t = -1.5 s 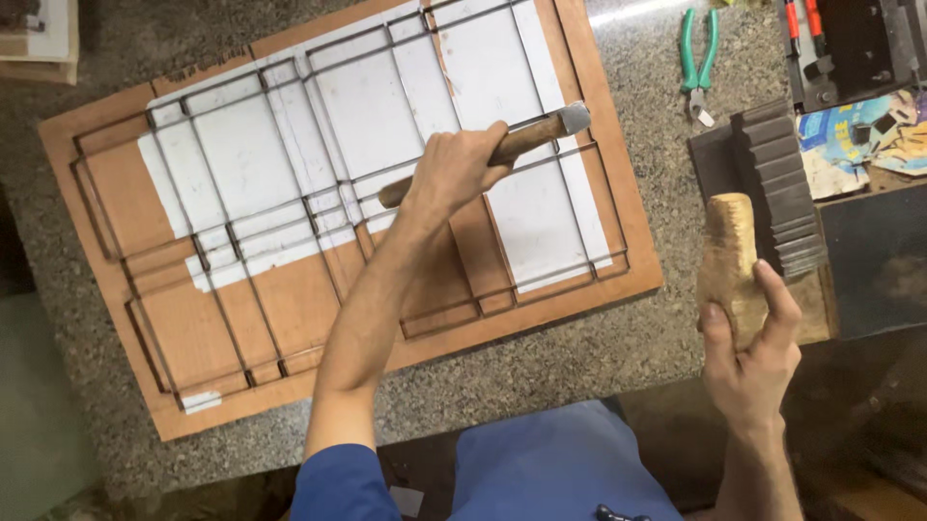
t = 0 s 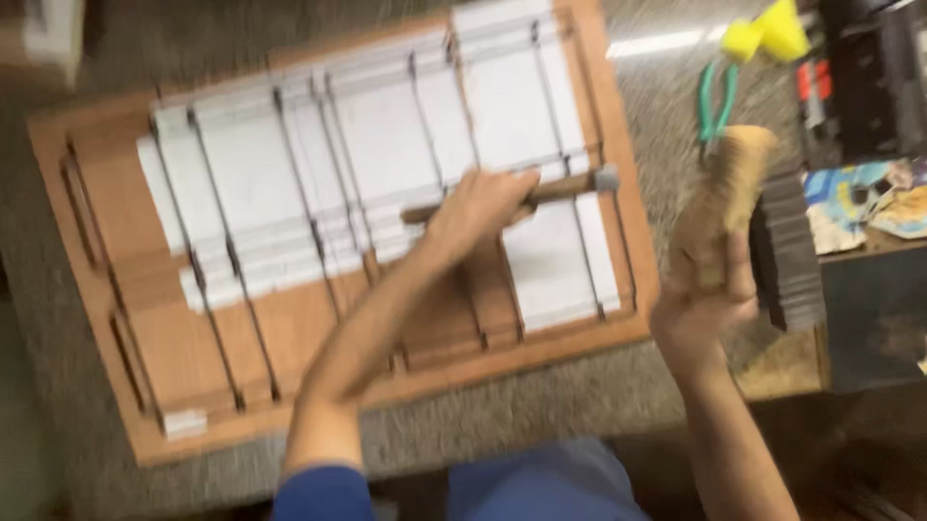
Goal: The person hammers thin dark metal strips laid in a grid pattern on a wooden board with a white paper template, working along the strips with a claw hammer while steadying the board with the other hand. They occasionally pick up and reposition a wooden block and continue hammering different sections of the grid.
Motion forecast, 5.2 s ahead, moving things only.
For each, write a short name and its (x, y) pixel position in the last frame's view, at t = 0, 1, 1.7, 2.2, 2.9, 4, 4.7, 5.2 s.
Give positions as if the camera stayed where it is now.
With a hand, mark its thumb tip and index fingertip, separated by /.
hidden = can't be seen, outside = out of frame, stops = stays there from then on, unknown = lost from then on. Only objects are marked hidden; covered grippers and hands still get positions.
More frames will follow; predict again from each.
wooden-handled hammer: (514, 197) (468, 18) (476, 18) (467, 34) (377, 301) (444, 327) (449, 364) (420, 349)
worn wooden block: (720, 217) outside outside (631, 5) (726, 372) (724, 476) (663, 430) (654, 464)
left hand: (532, 203)/(526, 188) (483, 28)/(481, 13) (493, 33)/(495, 12) (481, 54)/(481, 29) (395, 315)/(382, 292) (467, 333)/(452, 317) (463, 376)/(457, 354) (440, 357)/(428, 341)
right hand: (626, 218)/(641, 174) (766, 90)/(834, 29) (606, 5)/outside (611, 89)/(647, 25) (711, 407)/(749, 371) (646, 459)/(708, 462) (635, 449)/(680, 427) (645, 492)/(705, 474)

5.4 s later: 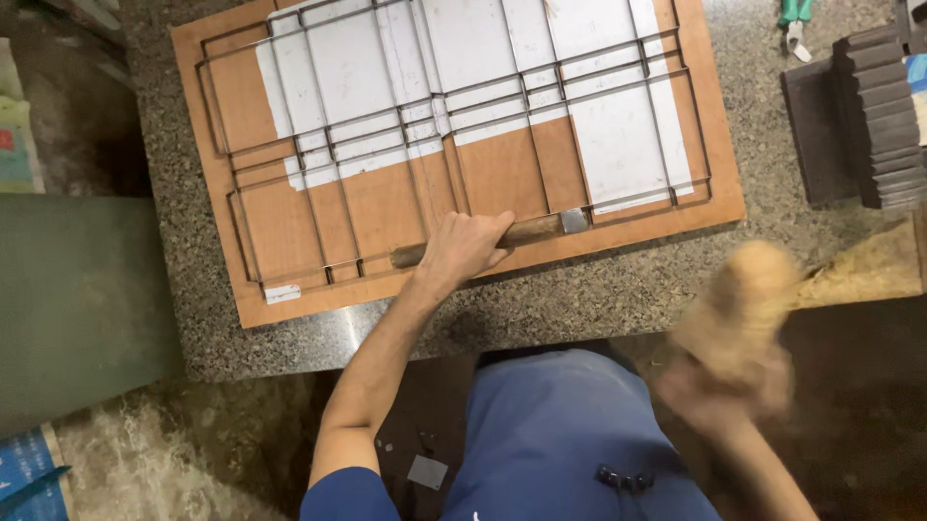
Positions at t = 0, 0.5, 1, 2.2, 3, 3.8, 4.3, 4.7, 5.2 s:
wooden-handled hammer: (492, 239) (495, 242) (389, 289) (583, 219) (556, 226) (517, 267) (382, 376) (381, 301) (394, 267)
worn wooden block: (739, 316) (626, 243) (655, 256) (580, 163) (580, 163) (580, 163) (589, 151) (596, 204) (558, 298)
left hand: (509, 247)/(499, 229) (511, 253)/(504, 232) (409, 295)/(401, 274) (477, 248)/(471, 226) (395, 228)/(382, 224) (542, 274)/(513, 251) (397, 362)/(371, 349) (394, 306)/(382, 288) (404, 258)/(401, 257)
right hand: (630, 286)/(651, 239) (623, 287)/(637, 232) (662, 289)/(685, 239) (593, 273)/(604, 216) (581, 246)/(553, 226) (569, 273)/(547, 243) (599, 148)/(594, 137) (602, 227)/(607, 194) (566, 342)/(608, 308)

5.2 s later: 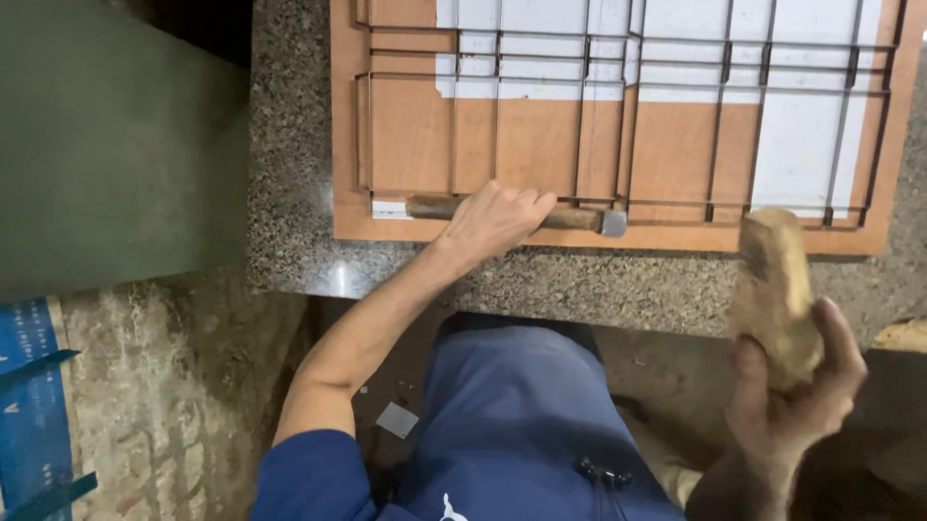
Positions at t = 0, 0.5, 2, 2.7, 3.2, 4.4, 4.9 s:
wooden-handled hammer: (519, 216) (531, 203) (437, 201) (378, 222) (388, 213) (375, 37) (383, 32)
worn wooden block: (775, 297) (673, 262) (570, 266) (597, 245) (637, 313) (602, 202) (645, 148)
left hand: (533, 209)/(532, 207) (549, 196)/(547, 196) (445, 206)/(449, 196) (393, 232)/(392, 210) (405, 219)/(402, 206) (398, 43)/(390, 35) (405, 40)/(397, 28)
right hand: (761, 343)/(833, 320) (630, 282)/(666, 244) (537, 276)/(543, 228) (602, 279)/(632, 244) (585, 344)/(627, 311) (610, 242)/(636, 196) (656, 193)/(678, 154)

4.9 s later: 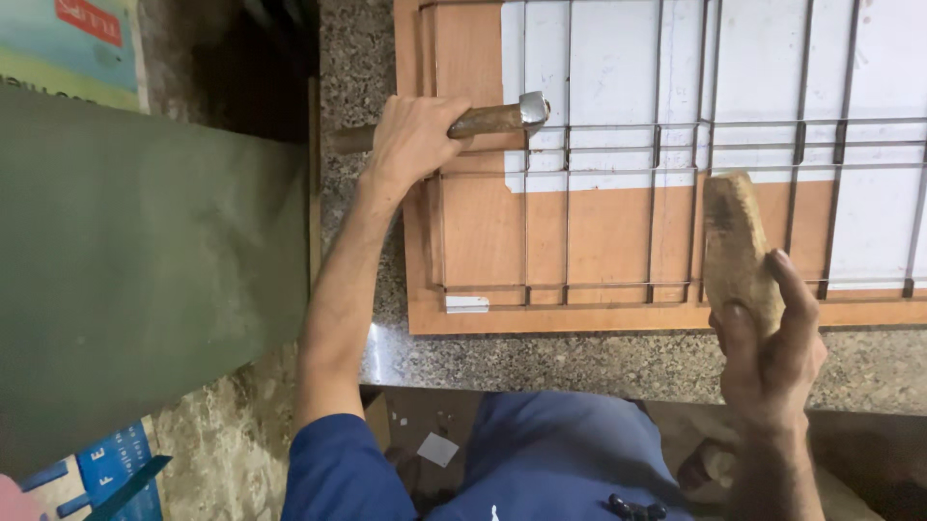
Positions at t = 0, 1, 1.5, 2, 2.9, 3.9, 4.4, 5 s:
wooden-handled hammer: (446, 126) (456, 137) (455, 156) (487, 121) (488, 137) (498, 135) (496, 141) (486, 130)
worn wooden block: (739, 260) (716, 160) (583, 176) (709, 176) (742, 153) (650, 125) (631, 139) (729, 192)
left hand: (469, 132)/(460, 120) (469, 141)/(475, 122) (470, 159)/(488, 137) (516, 135)/(504, 112) (507, 140)/(506, 127) (513, 138)/(520, 120) (518, 145)/(521, 133) (506, 133)/(504, 121)
right hand: (749, 300)/(773, 265) (601, 197)/(620, 130) (602, 231)/(618, 174) (715, 228)/(752, 181) (745, 218)/(781, 161) (638, 176)/(673, 111) (632, 208)/(654, 150) (719, 263)/(796, 213)

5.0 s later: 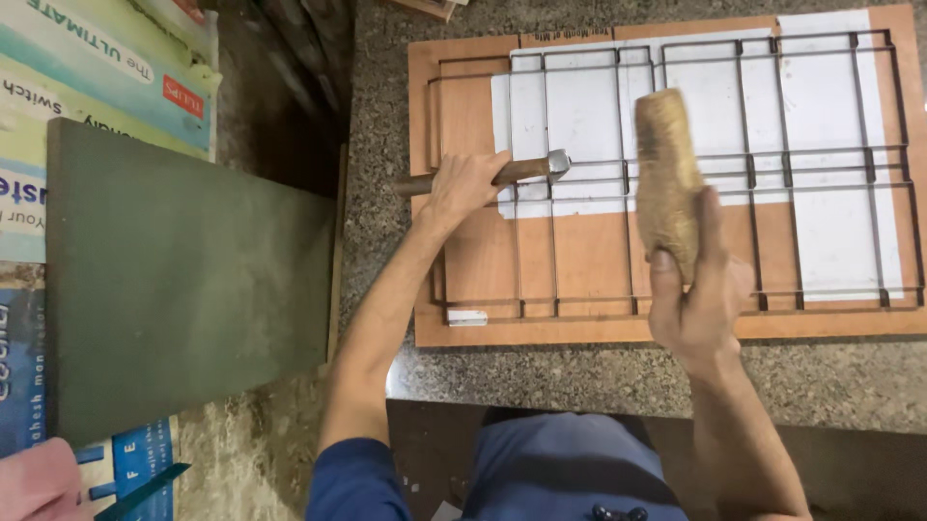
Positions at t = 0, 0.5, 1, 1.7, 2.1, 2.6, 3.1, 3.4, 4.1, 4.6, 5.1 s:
wooden-handled hammer: (485, 175) (492, 168) (445, 146) (534, 196) (530, 182) (534, 162) (550, 161) (559, 170) (584, 164) (608, 192) (657, 174)
worn wooden block: (669, 188) (614, 139) (798, 257) (776, 261) (786, 269) (787, 254) (669, 164) (675, 171) (825, 247) (770, 267) (824, 262)
left hand: (502, 177)/(500, 167) (508, 171)/(509, 153) (465, 154)/(456, 135) (553, 195)/(544, 189) (550, 186)/(545, 178) (544, 165)/(549, 157) (566, 162)/(573, 155) (574, 173)/(576, 167) (597, 167)/(595, 161) (637, 187)/(615, 187) (669, 174)/(667, 169)
right hand: (674, 251)/(722, 197) (594, 186)/(601, 137) (798, 297)/(836, 259) (787, 304)/(764, 276) (799, 305)/(781, 277) (797, 290)/(799, 249) (681, 198)/(697, 144) (681, 222)/(710, 165) (826, 285)/(862, 243) (775, 292)/(788, 254) (845, 287)/(849, 251)

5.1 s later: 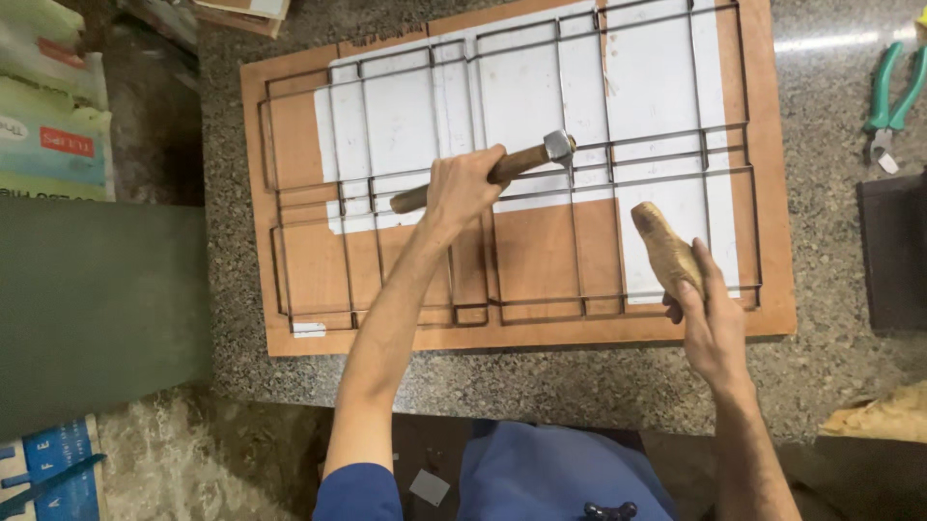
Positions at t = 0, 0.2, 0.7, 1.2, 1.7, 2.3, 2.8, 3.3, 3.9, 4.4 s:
wooden-handled hammer: (488, 174) (492, 168) (491, 160) (500, 152) (509, 159) (506, 162) (533, 146) (531, 145) (535, 142) (539, 152)
worn wooden block: (669, 256) (689, 255) (694, 234) (785, 191) (616, 133) (786, 172) (835, 199) (734, 158) (688, 130) (660, 135)
left hand: (502, 172)/(498, 168) (505, 169)/(504, 163) (500, 164)/(503, 158) (511, 152)/(510, 147) (522, 160)/(524, 155) (525, 159)/(526, 155) (550, 146)/(548, 139) (548, 142)/(544, 140) (549, 146)/(550, 141) (556, 146)/(556, 142)
right hand: (685, 283)/(698, 242) (708, 286)/(719, 242) (720, 274)/(732, 224) (685, 238)/(729, 183) (620, 210)/(639, 142) (744, 237)/(812, 193) (819, 256)/(881, 204) (688, 202)/(718, 159) (683, 188)/(722, 127) (679, 190)/(691, 132)

